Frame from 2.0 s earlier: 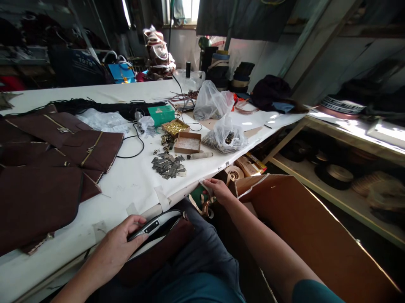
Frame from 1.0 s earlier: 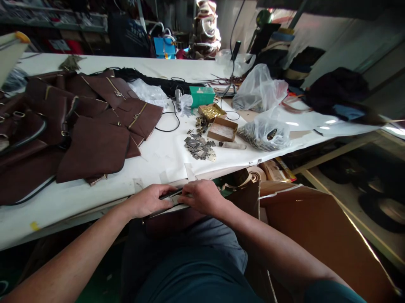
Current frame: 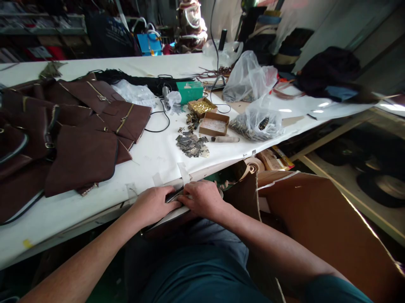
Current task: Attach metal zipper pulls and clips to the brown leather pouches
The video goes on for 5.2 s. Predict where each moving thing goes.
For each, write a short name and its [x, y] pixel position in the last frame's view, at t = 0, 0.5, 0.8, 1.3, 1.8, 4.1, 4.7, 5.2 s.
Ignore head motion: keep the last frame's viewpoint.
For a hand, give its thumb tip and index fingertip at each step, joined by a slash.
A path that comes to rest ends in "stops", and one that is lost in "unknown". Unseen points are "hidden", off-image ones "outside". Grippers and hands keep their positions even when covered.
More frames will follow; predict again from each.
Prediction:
brown leather pouch: [168, 222] [172, 220] [186, 213] [190, 214] [196, 212] hidden hidden hidden
brown leather pouch: hidden hidden hidden hidden hidden [137, 179] [149, 180] [146, 166]
gold metal clasp: hidden hidden hidden hidden hidden hidden [160, 137] [135, 174]
left hand: [180, 200]/[176, 198] [181, 196]/[178, 199] [186, 199]/[184, 205] [184, 199]/[178, 206] [189, 199]/[179, 211] [98, 149]/[107, 152] [126, 161]/[124, 155] [128, 178]/[134, 172]
right hand: [179, 197]/[187, 197] [183, 200]/[187, 199] [191, 207]/[196, 206] [228, 178]/[231, 185] [226, 164]/[227, 172] [179, 130]/[181, 123] [157, 140]/[159, 136] [133, 185]/[136, 172]

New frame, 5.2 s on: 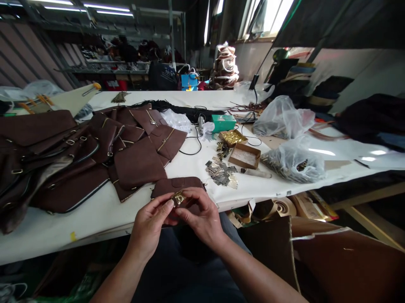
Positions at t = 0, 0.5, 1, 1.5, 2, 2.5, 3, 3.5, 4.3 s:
gold metal clasp: [178, 199] [176, 206] [181, 209] [181, 206] [184, 207] [182, 207] [191, 212] [193, 219] [198, 220]
left hand: [173, 202]/[174, 195] [170, 211]/[171, 202] [178, 214]/[175, 208] [176, 208]/[174, 204] [178, 209]/[177, 203] [181, 212]/[178, 199] [185, 221]/[183, 196] [190, 226]/[188, 208] [192, 227]/[190, 207]
right hand: [177, 209]/[182, 198] [179, 212]/[180, 204] [177, 224]/[180, 210] [185, 219]/[180, 204] [193, 204]/[189, 216] [191, 208]/[189, 199] [193, 215]/[193, 216] [194, 225]/[198, 224] [198, 226]/[202, 225]

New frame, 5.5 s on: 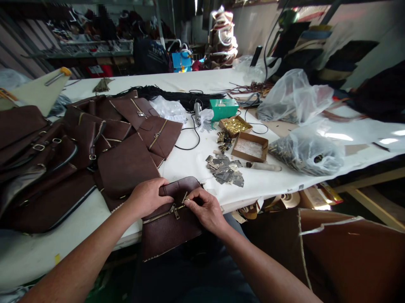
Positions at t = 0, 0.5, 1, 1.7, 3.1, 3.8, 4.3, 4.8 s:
brown leather pouch: [172, 221] [173, 236] [184, 251] [190, 272] [192, 274] outside [175, 290] [180, 282]
gold metal clasp: [185, 199] [183, 209] [191, 226] [200, 245] [192, 238] [177, 236] stops
left hand: [170, 197]/[167, 190] [171, 212]/[177, 201] [180, 228]/[186, 210] [187, 246]/[200, 226] [188, 247]/[190, 235] [178, 244]/[177, 226] stops
right hand: [185, 200]/[188, 202] [182, 212]/[185, 214] [191, 230]/[194, 234] [201, 250]/[205, 251] [195, 245]/[199, 248] [186, 236]/[192, 228] [176, 239]/[183, 242] [179, 240]/[187, 246]

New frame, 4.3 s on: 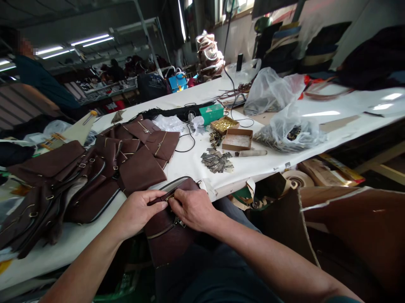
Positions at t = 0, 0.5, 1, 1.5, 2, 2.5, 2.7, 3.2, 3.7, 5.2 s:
brown leather pouch: [171, 226] [173, 220] [149, 188] [176, 201] [176, 200] [174, 198] [173, 198] [171, 201] stops
small metal backing plate: hidden hidden hidden hidden hidden hidden hidden [228, 168] [209, 184] [193, 202]
left hand: [169, 203]/[172, 196] [169, 200]/[170, 195] [156, 207]/[158, 205] [193, 237]/[195, 220] [199, 224]/[198, 210] [199, 223]/[198, 207] [197, 222]/[196, 206] [196, 224]/[194, 207] stops
right hand: [170, 199]/[177, 204] [171, 197]/[178, 203] [158, 200]/[166, 199] [195, 201]/[196, 205] [200, 198]/[203, 208] [205, 190]/[208, 197] [223, 172]/[223, 171] [226, 171]/[227, 169] [207, 181]/[209, 177] [193, 200]/[193, 200]

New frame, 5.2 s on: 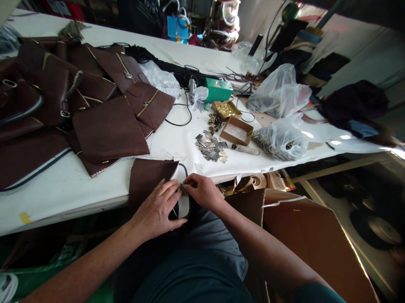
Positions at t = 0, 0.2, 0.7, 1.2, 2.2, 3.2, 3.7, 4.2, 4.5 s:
brown leather pouch: [155, 183] [154, 183] [157, 186] [155, 184] [153, 183] [156, 186] [191, 222] [198, 212] [198, 210]
small metal backing plate: [184, 189] [183, 189] [185, 189] [183, 189] [183, 191] [183, 192] [187, 204] [180, 206] [173, 200]
wooden-handled awl: [246, 150] [246, 150] [246, 150] [247, 151] [190, 176] [198, 204] [203, 191] [181, 178] [186, 176]
left hand: [184, 216]/[184, 193] [183, 216]/[184, 194] [186, 217]/[186, 194] [186, 219]/[186, 194] [185, 220]/[185, 192] [186, 219]/[184, 199] [176, 202]/[169, 204] [188, 209]/[187, 214] [187, 201]/[185, 205]
right hand: [184, 186]/[184, 186] [185, 187]/[185, 185] [226, 153]/[226, 148] [246, 138]/[248, 136] [183, 162]/[188, 178] [184, 204]/[190, 207] [207, 203]/[199, 204] [176, 192]/[179, 187] [170, 170]/[179, 186]

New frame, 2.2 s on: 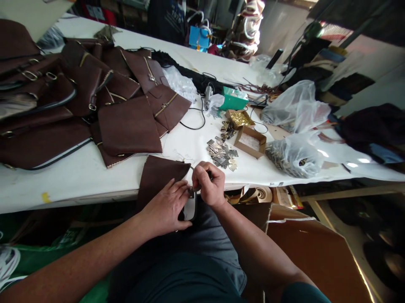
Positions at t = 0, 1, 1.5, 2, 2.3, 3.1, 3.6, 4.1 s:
brown leather pouch: [163, 181] [166, 184] [198, 224] [204, 216] [204, 214] [200, 208] [201, 209] hidden
small metal backing plate: [190, 193] [191, 193] [196, 206] [187, 207] [181, 200] [181, 190] [183, 192] hidden
wooden-handled awl: [201, 178] [203, 208] [211, 195] [191, 179] [198, 178] [200, 176] [215, 178] [195, 182]
left hand: [190, 222]/[193, 194] [191, 221]/[191, 200] [186, 202]/[179, 203] [194, 211]/[192, 216] [194, 203]/[191, 207] [192, 190]/[190, 197] [199, 197]/[194, 194] unknown
right hand: [199, 165]/[201, 181] [191, 206]/[195, 209] [215, 208]/[208, 208] [186, 193]/[190, 189] [187, 171]/[192, 187] [190, 165]/[194, 178] [201, 171]/[200, 181] [183, 177]/[189, 190]

